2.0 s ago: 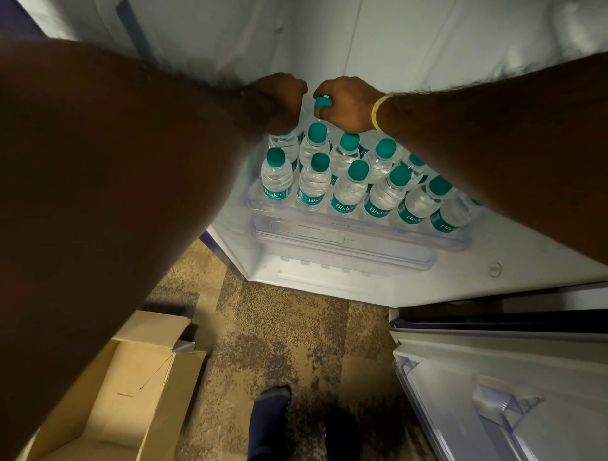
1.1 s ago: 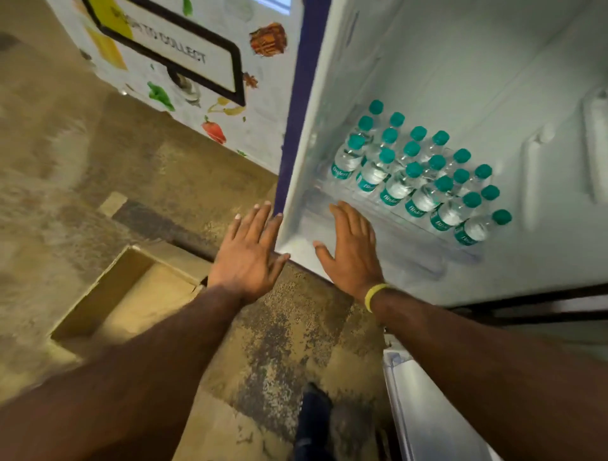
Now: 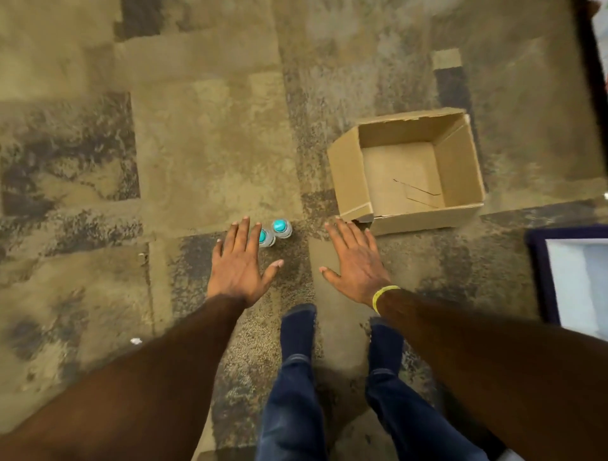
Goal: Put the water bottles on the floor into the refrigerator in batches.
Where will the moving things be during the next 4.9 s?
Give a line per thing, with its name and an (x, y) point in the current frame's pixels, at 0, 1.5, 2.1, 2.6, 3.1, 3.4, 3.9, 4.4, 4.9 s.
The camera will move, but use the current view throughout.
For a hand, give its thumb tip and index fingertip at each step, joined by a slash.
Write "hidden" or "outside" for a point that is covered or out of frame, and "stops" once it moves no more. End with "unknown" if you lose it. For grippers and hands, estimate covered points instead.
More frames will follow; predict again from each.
water bottle with teal cap: (266, 239) (514, 272) outside outside outside outside outside outside outside
water bottle with teal cap: (282, 229) (543, 293) outside outside outside outside outside outside outside
left hand: (281, 254)/(254, 220) (549, 256)/(518, 250) outside unknown
right hand: (317, 262)/(326, 219) (567, 267)/(564, 275) outside unknown

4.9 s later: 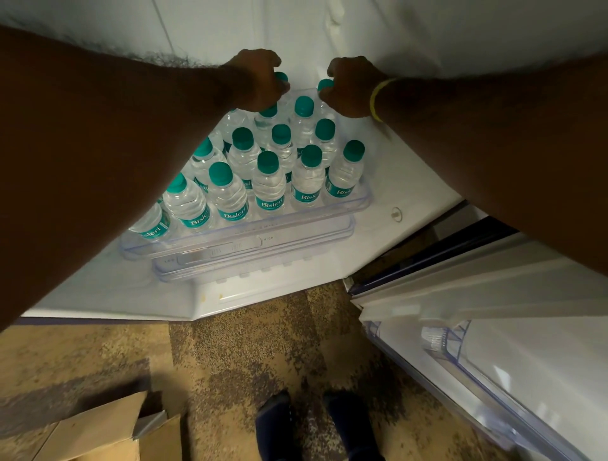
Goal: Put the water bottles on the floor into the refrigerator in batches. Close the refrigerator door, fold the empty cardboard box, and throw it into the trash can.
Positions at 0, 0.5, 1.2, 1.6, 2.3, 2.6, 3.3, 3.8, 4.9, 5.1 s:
purple refrigerator door: (508, 356) (508, 356) (508, 356) (508, 356) (508, 356) (508, 356) (508, 356) outside hidden hidden
left hand: (289, 79)/(276, 57) (284, 122)/(259, 80) (264, 402)/(202, 300) outside/(163, 393) unknown
right hand: (321, 89)/(331, 73) (307, 112)/(325, 66) (322, 349)/(332, 264) outside/(320, 355) unknown

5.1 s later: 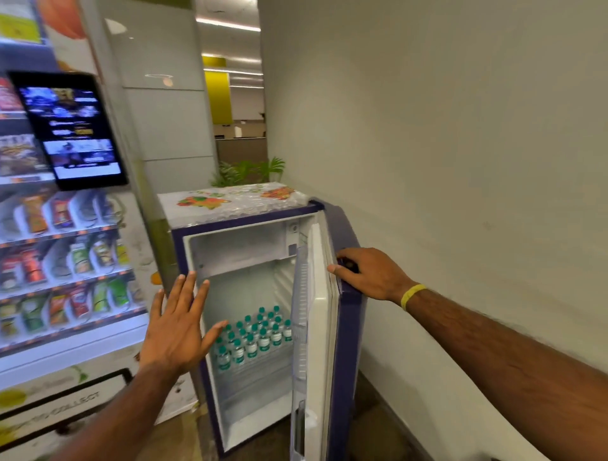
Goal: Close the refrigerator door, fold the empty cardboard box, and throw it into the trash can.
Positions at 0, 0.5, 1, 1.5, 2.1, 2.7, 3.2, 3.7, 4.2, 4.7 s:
purple refrigerator door: (328, 342) (282, 334) (271, 313) (269, 310) (259, 298) stops
left hand: (220, 320)/(197, 285) (157, 329)/(133, 297) (167, 299)/(145, 274) (163, 306)/(142, 281) (116, 386)/(85, 364) outside outside outside outside outside
right hand: (326, 267)/(334, 265) (243, 283)/(242, 250) (210, 273)/(202, 231) (202, 270)/(197, 229) (171, 370)/(166, 330) outside outside outside outside outside

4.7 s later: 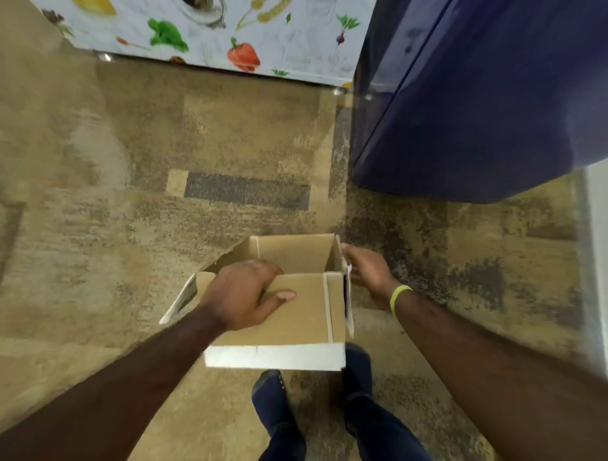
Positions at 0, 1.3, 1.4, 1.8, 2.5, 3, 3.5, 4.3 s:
right hand: (342, 250)/(335, 257) outside unknown

